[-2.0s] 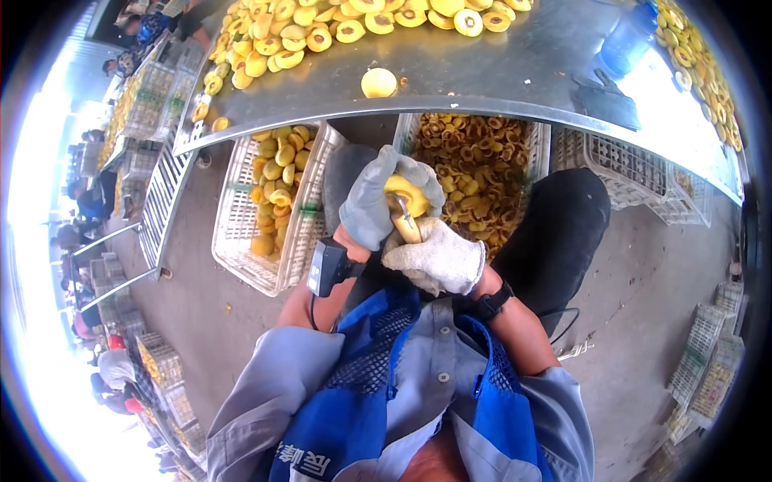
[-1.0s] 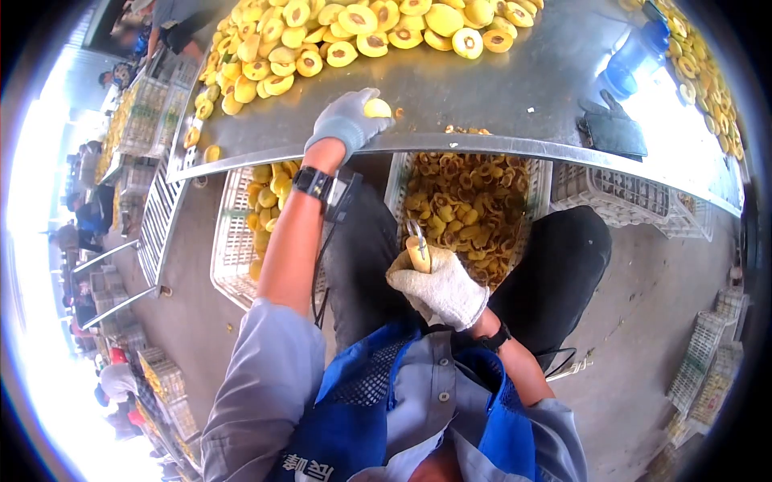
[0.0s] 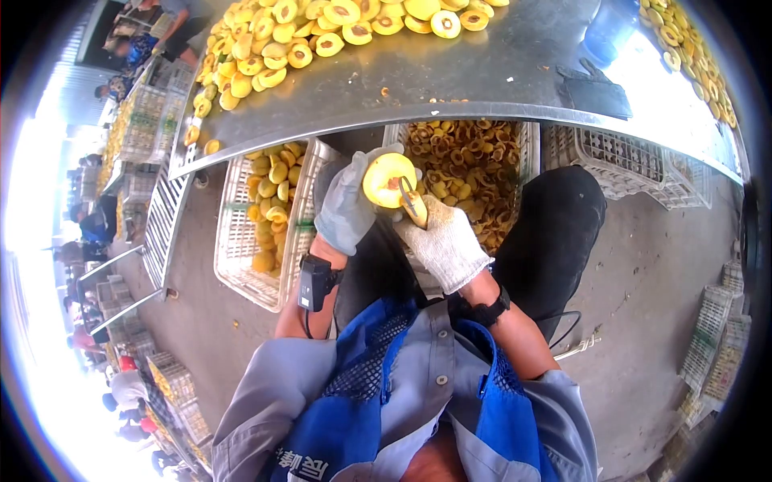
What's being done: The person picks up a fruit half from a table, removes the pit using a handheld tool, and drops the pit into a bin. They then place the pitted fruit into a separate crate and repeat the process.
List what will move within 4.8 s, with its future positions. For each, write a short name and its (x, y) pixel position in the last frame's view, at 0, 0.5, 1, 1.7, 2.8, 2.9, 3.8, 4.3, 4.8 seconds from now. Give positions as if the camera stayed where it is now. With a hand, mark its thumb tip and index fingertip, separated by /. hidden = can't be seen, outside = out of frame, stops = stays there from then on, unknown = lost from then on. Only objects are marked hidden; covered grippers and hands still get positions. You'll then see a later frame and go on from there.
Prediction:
wooden-handled pitting tool: (413, 204) (416, 205) (427, 205) (423, 207) (408, 233) (408, 233) (405, 241) (403, 245) (398, 244)
yellow peach half: (390, 180) (385, 187) (393, 202) (366, 187) (386, 202) (387, 203) (379, 213) stops
left hand: (360, 156)/(399, 150) (354, 174)/(391, 151) (403, 235)/(389, 151) (362, 217)/(362, 152) (406, 216)/(399, 177) (404, 216)/(398, 180) (396, 221)/(391, 188) (402, 227)/(405, 197) (401, 226)/(409, 210)
right hand: (399, 219)/(410, 217) (403, 218)/(413, 217) (400, 225)/(396, 210) (404, 225)/(409, 210) (397, 246)/(393, 240) (397, 248)/(392, 242) (389, 266)/(382, 263) (387, 273)/(394, 276) (388, 273)/(394, 273)

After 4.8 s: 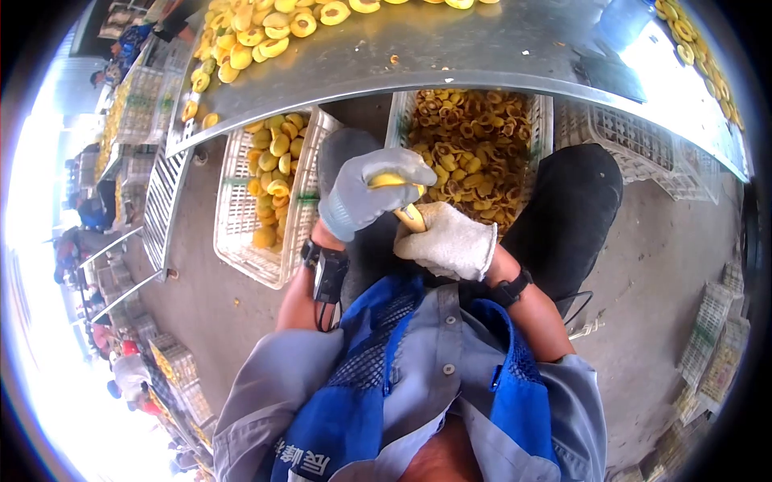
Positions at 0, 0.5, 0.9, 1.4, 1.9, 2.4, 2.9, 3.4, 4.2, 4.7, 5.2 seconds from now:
wooden-handled pitting tool: (410, 216) (408, 215) (410, 211) (410, 207) (412, 203) (415, 202) (408, 203) (407, 204) (404, 206) (406, 202) (412, 196)
yellow peach half: (393, 183) (393, 182) (399, 180) (410, 178) (404, 170) (412, 169) (409, 174) (410, 173) (400, 178) (406, 167) (415, 169)
left hand: (415, 196)/(423, 179) (413, 194)/(423, 182) (411, 187)/(421, 169) (406, 166)/(419, 155) (427, 172)/(429, 165) (423, 167)/(410, 168) (419, 152)/(424, 150) (398, 151)/(412, 141) (417, 148)/(422, 153) (397, 128)/(414, 137) (430, 149)/(422, 160)
right hand: (399, 247)/(406, 247) (398, 244)/(403, 243) (396, 246)/(402, 242) (399, 243)/(406, 243) (411, 219)/(416, 214) (415, 209)/(416, 211) (397, 228)/(401, 227) (394, 239)/(401, 238) (391, 236)/(396, 237) (398, 231)/(403, 234) (418, 209)/(422, 208)

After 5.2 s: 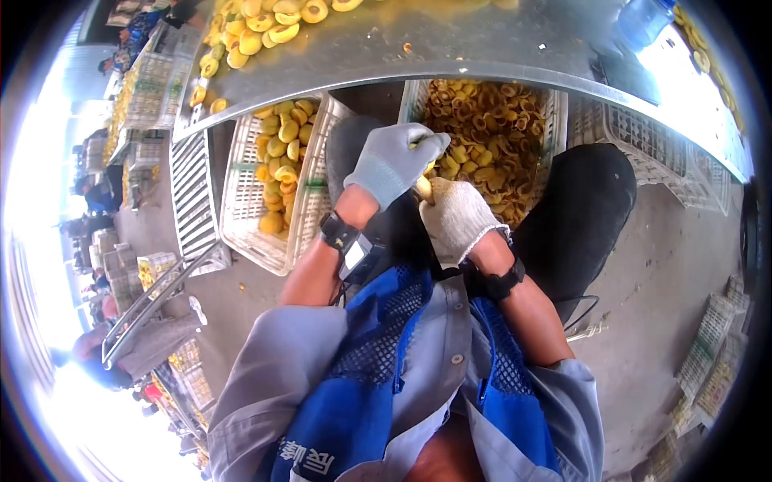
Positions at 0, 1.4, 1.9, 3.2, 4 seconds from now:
wooden-handled pitting tool: (422, 187) (436, 168) (434, 163) (455, 163) (440, 172)
left hand: (442, 139)/(433, 150) (384, 11)/(371, 1) outside (429, 145)/(407, 110) (424, 141)/(410, 110)
right hand: (428, 200)/(432, 200) (418, 185)/(423, 188) (422, 174)/(430, 175) (432, 175)/(428, 170) (425, 185)/(424, 184)

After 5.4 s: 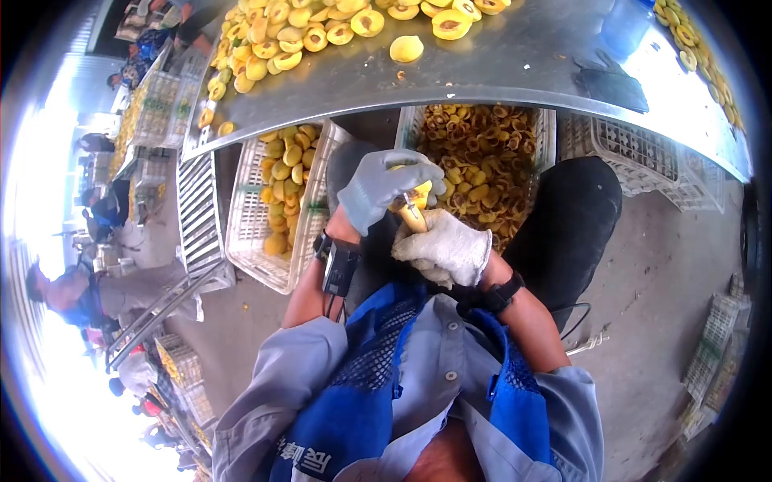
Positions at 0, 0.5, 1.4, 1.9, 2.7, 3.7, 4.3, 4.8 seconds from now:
wooden-handled pitting tool: (411, 216) (414, 218) (430, 178) (444, 174) (424, 202) (430, 188) (448, 172) (466, 164)
yellow peach half: (414, 193) (390, 174) hidden hidden hidden hidden hidden hidden
yellow peach half: (407, 48) (407, 48) (409, 44) (428, 136) (429, 168) hidden hidden hidden
large yellow peach half: (451, 24) (451, 24) (451, 24) (451, 24) (451, 24) (451, 24) (459, 29) (455, 102)
left hand: (434, 167)/(438, 174) (395, 157)/(410, 145) (418, 51)/(411, 33) (401, 126)/(424, 112) (434, 153)/(438, 147) (342, 98)/(333, 86) (465, 38)/(449, 24) (454, 109)/(446, 74)
right hand: (397, 252)/(405, 249) (395, 256)/(396, 254) (408, 200)/(410, 204) (421, 191)/(424, 183) (413, 223)/(418, 221) (407, 214)/(408, 217) (424, 184)/(425, 185) (444, 175)/(446, 171)

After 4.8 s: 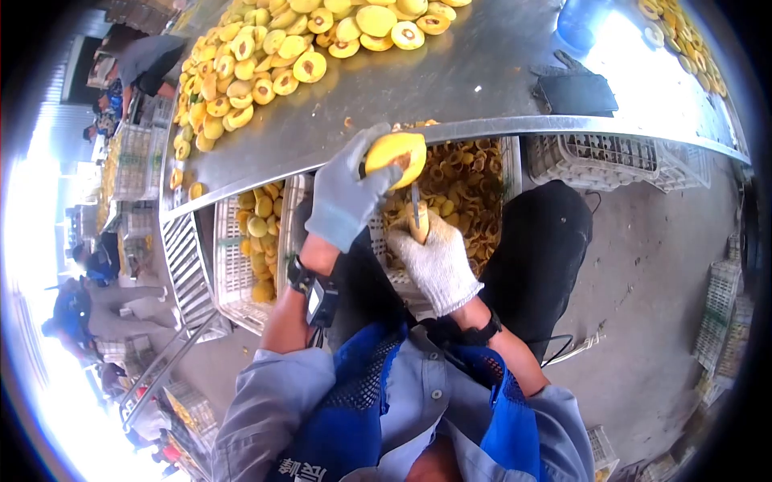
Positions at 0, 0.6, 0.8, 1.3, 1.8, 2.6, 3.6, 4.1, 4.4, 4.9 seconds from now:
wooden-handled pitting tool: (417, 219) (409, 232) (403, 236) (395, 240) (396, 241) (378, 264) (369, 273) (369, 266) (373, 254) (378, 246)
large yellow peach half: (396, 158) (380, 209) (375, 210) (369, 213) (369, 219) (372, 237) (357, 249) hidden hidden hidden
left hand: (395, 167)/(383, 128) (380, 228)/(362, 190) (378, 227)/(360, 192) (372, 226)/(352, 195) (374, 228)/(352, 198) (362, 225)/(376, 210) (340, 214)/(375, 228) (238, 193)/(233, 185) (281, 94)/(271, 83) (302, 92)/(296, 88)
right hand: (396, 236)/(399, 229) (389, 248)/(398, 240) (389, 253)/(398, 247) (386, 257)/(387, 254) (385, 255)/(386, 252) (369, 290)/(377, 289) (363, 307)/(369, 306) (355, 296)/(363, 298) (357, 277)/(361, 278) (361, 265)/(366, 262)

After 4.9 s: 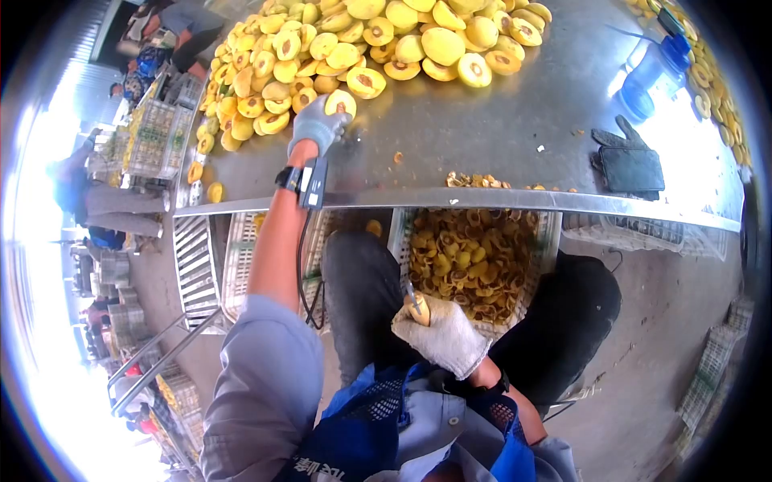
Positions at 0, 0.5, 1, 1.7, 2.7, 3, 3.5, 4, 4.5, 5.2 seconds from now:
wooden-handled pitting tool: (417, 307) (428, 303) (428, 318) (420, 328) (407, 340) (405, 349) (404, 344) (400, 341) (402, 350) (418, 311)
yellow peach half: (340, 106) (392, 246) (383, 295) (400, 302) (410, 321) (411, 321) (408, 326) (403, 324) (353, 294) hidden
left hand: (349, 112)/(341, 105) (385, 248)/(389, 212) (388, 311)/(388, 276) (412, 317)/(393, 278) (415, 311)/(424, 301) (410, 315)/(424, 305) (409, 320)/(424, 314) (413, 313)/(420, 316) (326, 281)/(361, 268) (359, 90)/(333, 71)
right hand: (398, 325)/(403, 321) (403, 322)/(407, 318) (403, 337)/(406, 321) (400, 352)/(403, 346) (395, 362)/(402, 362) (391, 380)/(399, 378) (393, 373)/(400, 371) (391, 369)/(397, 367) (381, 381)/(388, 378) (394, 329)/(396, 329)

